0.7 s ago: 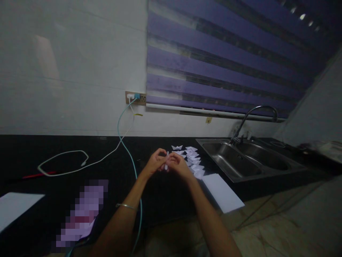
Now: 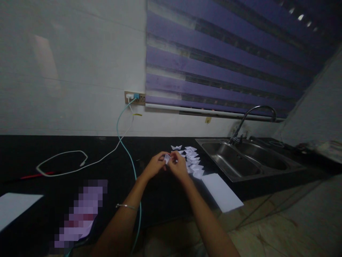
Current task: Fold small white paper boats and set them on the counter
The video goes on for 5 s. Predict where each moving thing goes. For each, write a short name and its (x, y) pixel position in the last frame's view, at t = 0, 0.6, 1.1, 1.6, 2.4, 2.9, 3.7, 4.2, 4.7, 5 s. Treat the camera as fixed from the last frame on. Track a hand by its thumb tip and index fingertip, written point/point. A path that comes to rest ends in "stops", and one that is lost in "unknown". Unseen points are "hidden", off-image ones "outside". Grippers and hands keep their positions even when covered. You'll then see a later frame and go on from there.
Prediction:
left hand: (168, 161)/(170, 155) (167, 156)/(166, 153) (169, 158)/(169, 160) (167, 156)/(168, 162) (163, 153)/(163, 157) (166, 155)/(167, 161) (165, 155)/(167, 161) (164, 155)/(165, 160) (164, 153)/(166, 157) (164, 151)/(164, 154)

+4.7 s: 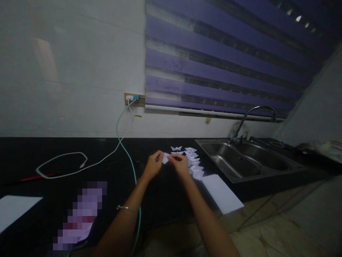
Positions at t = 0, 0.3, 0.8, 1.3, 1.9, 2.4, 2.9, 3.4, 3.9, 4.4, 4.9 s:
left hand: (164, 154)/(165, 158) (163, 152)/(164, 156) (158, 150)/(158, 153) (157, 149)/(157, 153) (167, 158)/(166, 155) (166, 156)/(165, 156) (163, 152)/(163, 152) (166, 155)/(165, 151) (167, 157)/(166, 158) (166, 156)/(164, 164) (164, 154)/(162, 166)

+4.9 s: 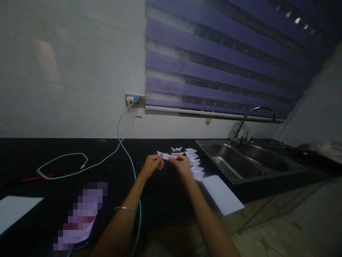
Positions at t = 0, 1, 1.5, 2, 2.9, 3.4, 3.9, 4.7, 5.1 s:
small white paper boat: (166, 156) (159, 160) (159, 161) (160, 160) (158, 167) (179, 179) (180, 175) (184, 174) (184, 174)
left hand: (164, 154)/(163, 166) (161, 157)/(160, 159) (163, 162)/(162, 159) (165, 161)/(164, 159) (158, 153)/(160, 161) (161, 154)/(161, 162) stops
right hand: (170, 158)/(170, 157) (163, 162)/(162, 162) (161, 165)/(160, 164) (162, 165)/(159, 164) (161, 169)/(158, 167) (185, 177)/(182, 179) (183, 176)/(186, 181) (201, 173)/(200, 167) (212, 194)/(212, 193)

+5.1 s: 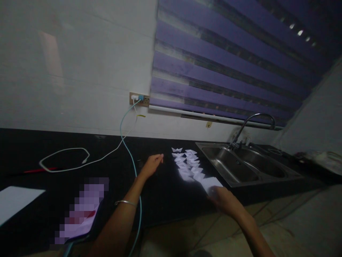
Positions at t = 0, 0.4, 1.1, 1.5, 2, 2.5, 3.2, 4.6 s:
small white paper sheet: hidden hidden hidden (218, 187) (220, 190) (220, 190) (167, 151) (154, 152)
left hand: (163, 155)/(162, 163) (163, 155)/(162, 163) (163, 155)/(162, 164) (163, 156)/(162, 163) (163, 155)/(162, 163) (163, 155)/(162, 163) (159, 149)/(163, 152) (148, 152)/(149, 148)
right hand: (211, 196)/(211, 195) (210, 196)/(214, 197) (216, 196)/(216, 198) (221, 195)/(219, 196) (222, 197)/(216, 188) (223, 188)/(222, 189) (176, 150)/(175, 150) (162, 158)/(161, 155)

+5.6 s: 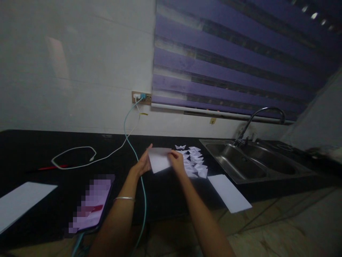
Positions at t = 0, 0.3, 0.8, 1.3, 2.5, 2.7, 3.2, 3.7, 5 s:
small white paper sheet: (160, 159) (163, 163) (161, 152) (163, 154) (162, 153) (163, 152) (161, 151) (163, 152) (164, 153)
left hand: (152, 145)/(163, 152) (161, 160)/(163, 160) (162, 155)/(163, 150) (165, 161)/(166, 159) (166, 157)/(167, 158) (164, 155)/(165, 156) (164, 152)/(163, 155) (165, 153)/(166, 153) (161, 152)/(161, 161)

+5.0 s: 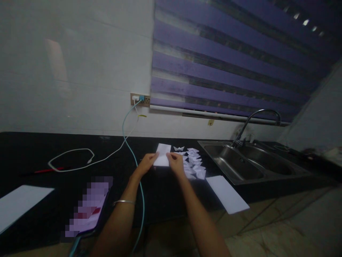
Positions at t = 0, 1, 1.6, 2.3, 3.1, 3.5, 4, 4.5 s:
small white paper sheet: (162, 155) (157, 160) (157, 160) (160, 156) stops
left hand: (160, 154)/(159, 163) (155, 150)/(154, 162) (153, 148)/(154, 155) (155, 149)/(156, 152) (151, 148)/(156, 150) (160, 154)/(160, 158) (159, 152)/(161, 159) (156, 150)/(157, 160)
right hand: (167, 154)/(165, 157) (162, 158)/(161, 161) (162, 158)/(160, 162) (164, 156)/(163, 159) (166, 156)/(163, 154) (169, 153)/(165, 150) (163, 158)/(164, 154) (162, 159)/(162, 164)

